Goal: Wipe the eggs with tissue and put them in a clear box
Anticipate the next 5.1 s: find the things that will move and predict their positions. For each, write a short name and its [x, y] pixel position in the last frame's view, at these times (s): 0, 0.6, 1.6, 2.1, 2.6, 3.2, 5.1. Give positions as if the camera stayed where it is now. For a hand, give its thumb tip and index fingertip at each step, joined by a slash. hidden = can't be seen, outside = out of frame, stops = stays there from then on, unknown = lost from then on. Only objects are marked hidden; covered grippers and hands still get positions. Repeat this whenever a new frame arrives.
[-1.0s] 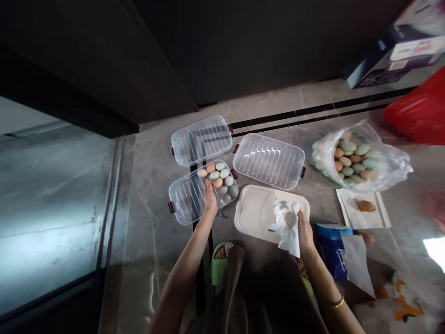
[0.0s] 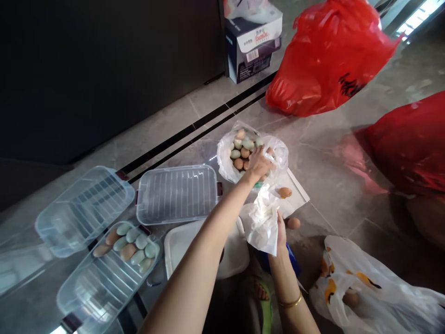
crumpled white tissue: [264, 221] [265, 221] [196, 291] [185, 310] [184, 303] [182, 296] [242, 228]
brown egg: hidden [268, 164] [186, 288] [182, 290] [178, 292] [107, 266] [110, 258]
left hand: [270, 159]/[272, 152] [269, 169]/[267, 162] [183, 301]/[179, 281] [179, 304]/[178, 284] [176, 303]/[173, 281] [104, 274]/[103, 264] [250, 147]/[253, 143]
right hand: [274, 206]/[265, 204] [274, 207]/[266, 202] [197, 267]/[194, 275] [182, 272]/[179, 276] unknown

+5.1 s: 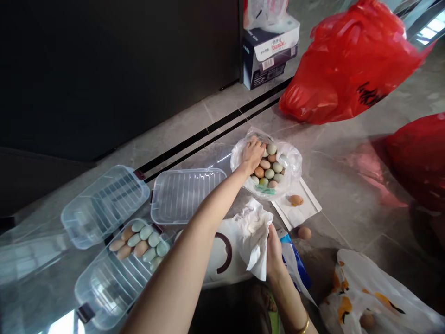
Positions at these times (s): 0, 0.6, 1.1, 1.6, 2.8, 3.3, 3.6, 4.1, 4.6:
crumpled white tissue: [254, 235] [216, 276] [204, 315] [199, 319] [202, 307] [202, 315] [198, 318] [195, 314] [200, 292]
pale green egg: hidden [187, 301] outside outside outside outside outside outside [85, 307]
left hand: [262, 153]/[266, 149] [220, 272]/[226, 251] [198, 302]/[193, 285] [199, 298]/[193, 278] [195, 312]/[191, 284] [197, 295]/[193, 282] [205, 303]/[203, 283] [187, 306]/[184, 281] [122, 283]/[120, 272]
right hand: [265, 218]/[254, 222] [229, 241]/[223, 243] [199, 270]/[195, 271] [196, 274]/[192, 273] [206, 271]/[204, 275] [205, 271]/[203, 278] [192, 281]/[189, 279] [199, 271]/[199, 281] [206, 265]/[207, 280]

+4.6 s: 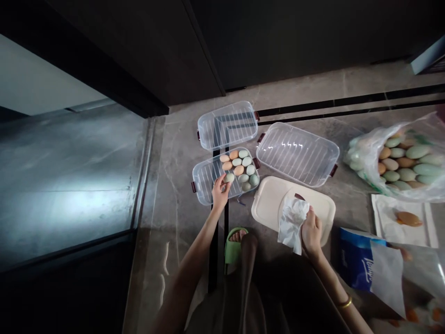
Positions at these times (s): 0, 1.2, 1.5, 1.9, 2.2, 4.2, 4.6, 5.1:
crumpled white tissue: [293, 223] [296, 224] [301, 225] [363, 219] [388, 221] [305, 229] [309, 233] [316, 229]
pale green egg: hidden hidden hidden hidden hidden [310, 210] [311, 213] [322, 215]
left hand: [231, 181]/[228, 174] [235, 176]/[230, 170] [249, 174]/[248, 167] [378, 166]/[374, 169] [420, 159]/[422, 158] [308, 217]/[313, 198] [311, 220]/[316, 204] [303, 222]/[305, 198]
right hand: [309, 207]/[303, 218] [311, 210]/[301, 216] [316, 211]/[306, 214] [390, 208]/[368, 201] [412, 215]/[392, 210] [317, 202]/[310, 200] [314, 202]/[308, 200] [324, 201]/[313, 210]

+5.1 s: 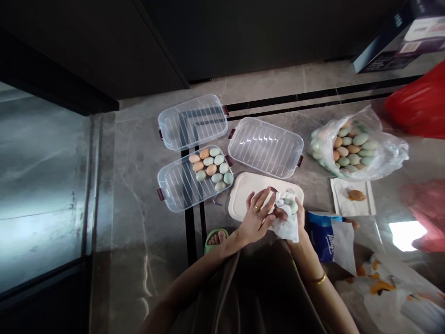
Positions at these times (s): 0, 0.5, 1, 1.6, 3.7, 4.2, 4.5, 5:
crumpled white tissue: [286, 221] [277, 229] [267, 238] [278, 225] [266, 213] [266, 215] [265, 216] [264, 218]
pale green egg: [291, 206] [274, 216] [270, 220] [276, 210] [224, 193] [204, 183] stops
left hand: [275, 216]/[275, 193] [274, 227]/[280, 203] [259, 216]/[275, 203] [278, 219]/[281, 203] [228, 198]/[223, 188] [208, 187]/[204, 181] stops

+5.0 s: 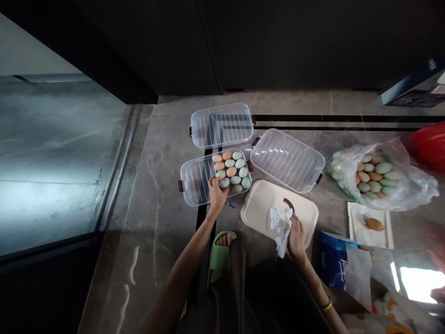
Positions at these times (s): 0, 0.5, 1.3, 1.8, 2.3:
crumpled white tissue: [281, 227] [279, 228] [365, 231] [378, 226] [372, 225]
left hand: [228, 186]/[223, 180] [230, 186]/[222, 178] [365, 180]/[363, 185] unknown
right hand: [291, 212]/[283, 215] [292, 214]/[283, 214] [381, 222]/[362, 210] [392, 218]/[375, 209] [384, 217]/[372, 209]

